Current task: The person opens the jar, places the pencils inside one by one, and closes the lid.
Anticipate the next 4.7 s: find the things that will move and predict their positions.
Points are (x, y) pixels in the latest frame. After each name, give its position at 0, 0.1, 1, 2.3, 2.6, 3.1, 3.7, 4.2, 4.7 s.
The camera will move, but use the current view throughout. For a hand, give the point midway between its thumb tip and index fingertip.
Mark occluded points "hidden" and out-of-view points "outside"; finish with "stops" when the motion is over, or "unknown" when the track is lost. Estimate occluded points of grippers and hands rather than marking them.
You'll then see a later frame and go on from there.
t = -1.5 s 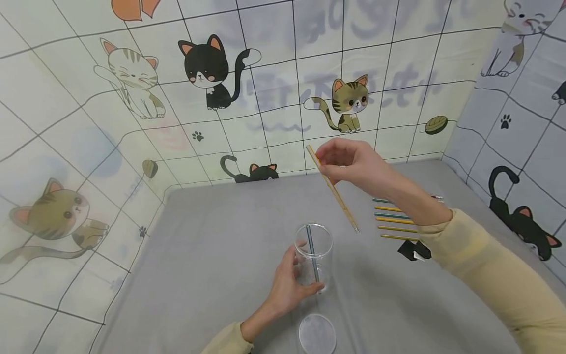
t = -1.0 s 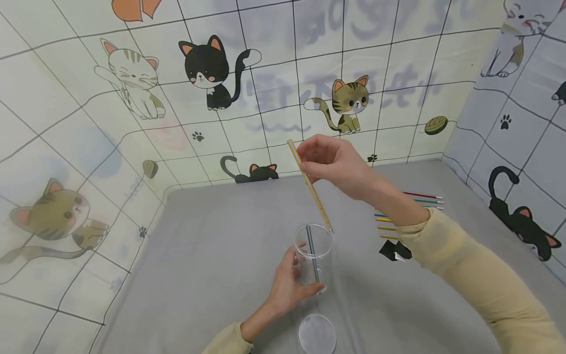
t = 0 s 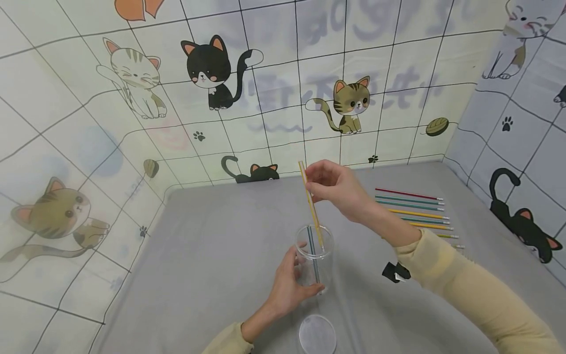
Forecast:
yellow pencil: (312, 206) (313, 208) (313, 227) (317, 257) stops
right hand: (310, 182) (311, 184) (312, 205) (333, 202) (346, 203) (366, 206) (389, 212) (397, 214) (402, 220)

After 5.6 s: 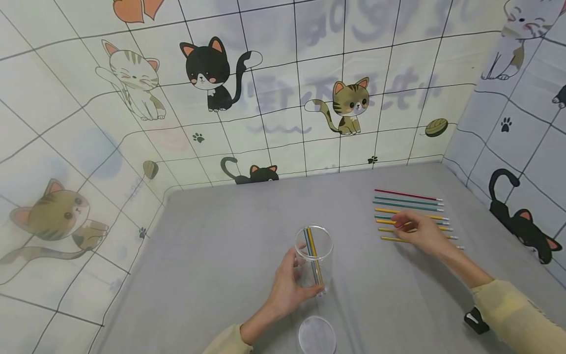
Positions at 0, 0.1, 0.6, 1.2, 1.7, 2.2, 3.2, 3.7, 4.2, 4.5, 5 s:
yellow pencil: (422, 243) (422, 243) (422, 243) (422, 243) (422, 243) (422, 242) (417, 244) (414, 241) (408, 239) (397, 235) (373, 229)
right hand: (397, 227) (397, 227) (395, 229) (394, 234) (392, 235) (391, 239) (393, 227) (388, 221) (381, 212) (376, 205) (361, 192)

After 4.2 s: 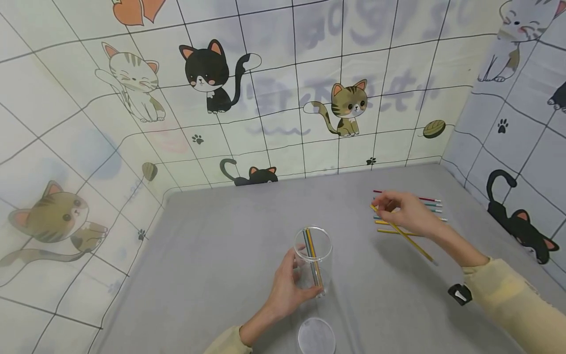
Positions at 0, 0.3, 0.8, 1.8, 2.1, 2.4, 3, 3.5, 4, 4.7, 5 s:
yellow pencil: (404, 235) (396, 231) (381, 222) (334, 197) (323, 193) (317, 190) (312, 203) (312, 215) (313, 225) (312, 236) (316, 259)
right hand: (380, 212) (374, 205) (360, 193) (325, 159) (318, 154) (313, 152) (305, 167) (305, 181) (305, 191) stops

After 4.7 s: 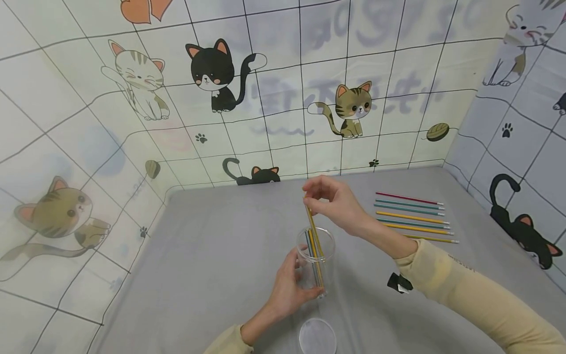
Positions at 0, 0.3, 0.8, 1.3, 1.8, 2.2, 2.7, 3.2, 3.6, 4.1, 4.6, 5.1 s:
yellow pencil: (316, 237) (319, 259) stops
right hand: (308, 197) (309, 195) (319, 192) (334, 194) (350, 193) (362, 195) (372, 199) (382, 204) (388, 208) (393, 214) (395, 220) (396, 222)

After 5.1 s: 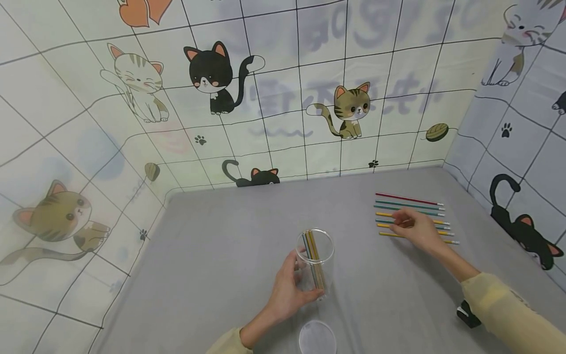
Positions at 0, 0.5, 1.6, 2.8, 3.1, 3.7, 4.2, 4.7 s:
yellow pencil: (418, 238) (418, 238) (421, 243) (401, 235) (392, 228) (362, 213) (336, 204) (321, 198)
right hand: (396, 223) (393, 226) (391, 238) (378, 213) (371, 198) (347, 179) (327, 166) (318, 160)

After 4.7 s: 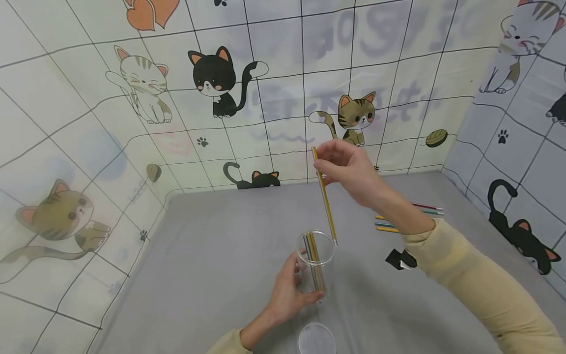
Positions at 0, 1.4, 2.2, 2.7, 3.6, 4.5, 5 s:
yellow pencil: (325, 197) (301, 231) (303, 241) (305, 244) (309, 267) stops
right hand: (320, 161) (296, 200) (300, 210) (299, 212) (315, 200) (371, 203) (385, 208)

